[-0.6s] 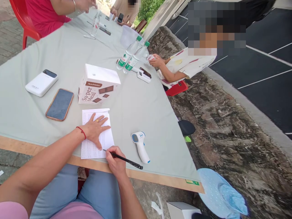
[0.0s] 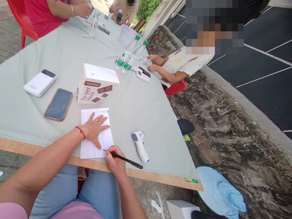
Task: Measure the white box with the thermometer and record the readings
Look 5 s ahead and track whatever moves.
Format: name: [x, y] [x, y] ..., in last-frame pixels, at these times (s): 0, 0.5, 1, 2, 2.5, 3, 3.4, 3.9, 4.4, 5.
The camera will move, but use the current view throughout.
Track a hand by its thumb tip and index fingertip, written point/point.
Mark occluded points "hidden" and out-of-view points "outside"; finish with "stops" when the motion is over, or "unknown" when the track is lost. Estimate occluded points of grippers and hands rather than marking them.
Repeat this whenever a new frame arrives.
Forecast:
white Super Meal box: [97, 85] [97, 85] [97, 85] [97, 85] [97, 85] [97, 85] [97, 85] [92, 86] [97, 89] [104, 93]
white and blue infrared thermometer: [140, 145] [140, 145] [140, 145] [140, 145] [140, 145] [140, 145] [140, 145] [140, 145] [137, 138] [136, 123]
black pen: [124, 159] [123, 158] [124, 158] [124, 159] [125, 159] [125, 158] [125, 163] [111, 135] [111, 132] [111, 132]
right hand: [108, 152]/[108, 154] [107, 151]/[108, 153] [108, 152]/[109, 154] [108, 151]/[109, 153] [108, 151]/[109, 154] [109, 151]/[110, 153] [115, 148]/[113, 147] [121, 132]/[113, 122] [131, 138]/[132, 136] [122, 123]/[115, 130]

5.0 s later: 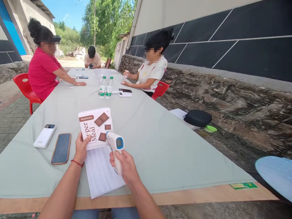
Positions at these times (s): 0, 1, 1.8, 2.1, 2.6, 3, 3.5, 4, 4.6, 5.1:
white Super Meal box: [96, 128] [101, 131] [95, 127] hidden hidden hidden [91, 126] stops
white and blue infrared thermometer: [117, 149] [109, 154] [113, 163] [127, 155] [143, 155] [150, 165] stops
black pen: [119, 160] [119, 160] [119, 160] [119, 160] [119, 160] [117, 156] [134, 157] [142, 183] [144, 193] [144, 185]
right hand: [114, 150]/[113, 158] [105, 155]/[104, 159] [107, 166]/[108, 173] [123, 160]/[122, 156] [145, 162]/[146, 155] [120, 162]/[121, 156] [132, 165]/[130, 153] [134, 176]/[129, 165] [124, 183]/[124, 183] [122, 184]/[122, 185]

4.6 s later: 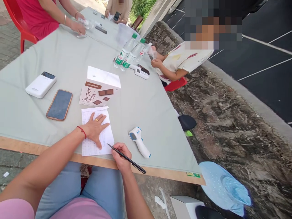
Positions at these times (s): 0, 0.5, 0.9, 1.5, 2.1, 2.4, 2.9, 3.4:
black pen: [127, 159] [129, 153] [126, 154] stops
right hand: [113, 149]/[112, 148] [109, 149]/[109, 150] stops

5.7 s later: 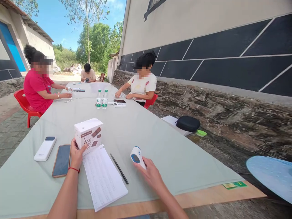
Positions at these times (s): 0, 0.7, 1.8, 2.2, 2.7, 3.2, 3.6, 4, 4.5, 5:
white Super Meal box: hidden [99, 143] [101, 144] [101, 145] [100, 144] [100, 145] [98, 141] [84, 135] [86, 134] [90, 134]
white and blue infrared thermometer: [139, 159] [111, 149] [111, 149] [112, 155] [117, 162] [121, 167] [133, 158] [143, 164] [150, 171] [150, 171]
black pen: [120, 168] [120, 168] [120, 168] [120, 168] [120, 168] [120, 168] [120, 168] [120, 168] [118, 166] [129, 157]
right hand: [135, 162]/[136, 161] [104, 152]/[105, 156] [105, 153]/[104, 152] [107, 157]/[105, 158] [111, 168]/[109, 164] [114, 171]/[111, 162] [132, 165]/[134, 156] [145, 170]/[146, 164] [120, 172]/[117, 165] [130, 167]/[124, 160]

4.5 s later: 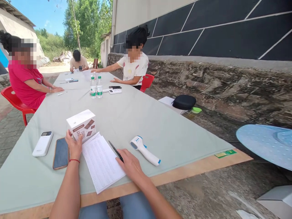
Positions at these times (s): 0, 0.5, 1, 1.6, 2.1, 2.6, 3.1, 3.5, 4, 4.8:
black pen: [116, 152] [126, 143] [131, 156] [137, 164] [142, 169] [136, 176] [135, 179] [134, 181] [134, 183] [136, 185]
left hand: [82, 135]/[71, 130] [90, 139]/[88, 135] [89, 139]/[87, 133] [114, 162]/[110, 151] [116, 184]/[106, 171] [118, 185]/[107, 172] stops
right hand: [119, 158]/[116, 152] [128, 152]/[121, 146] [124, 155]/[126, 154] [128, 157]/[128, 153] [125, 168]/[124, 165] [123, 175]/[125, 176] [123, 177]/[124, 179] stops

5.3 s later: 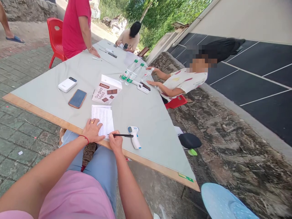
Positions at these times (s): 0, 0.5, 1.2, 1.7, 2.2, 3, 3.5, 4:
white Super Meal box: [107, 89] [107, 89] [107, 89] [107, 89] [103, 88] [93, 97] [94, 99] [94, 99]
white and blue infrared thermometer: [135, 137] [135, 137] [135, 137] [135, 137] [132, 128] [115, 107] [107, 105] [108, 105]
black pen: [120, 135] [121, 134] [126, 137] [117, 127] [119, 123] stops
left hand: [104, 137]/[102, 126] [104, 137]/[102, 126] [105, 138]/[102, 126] [95, 126]/[97, 117] [102, 92]/[97, 81] [88, 100]/[87, 96] [88, 103]/[86, 95] [88, 103]/[87, 96]
right hand: [111, 134]/[111, 136] [111, 134]/[111, 136] [116, 133]/[115, 134] [119, 124]/[114, 117] [130, 133]/[131, 131] [106, 108]/[103, 113] [101, 106]/[98, 110] [101, 106]/[99, 111]

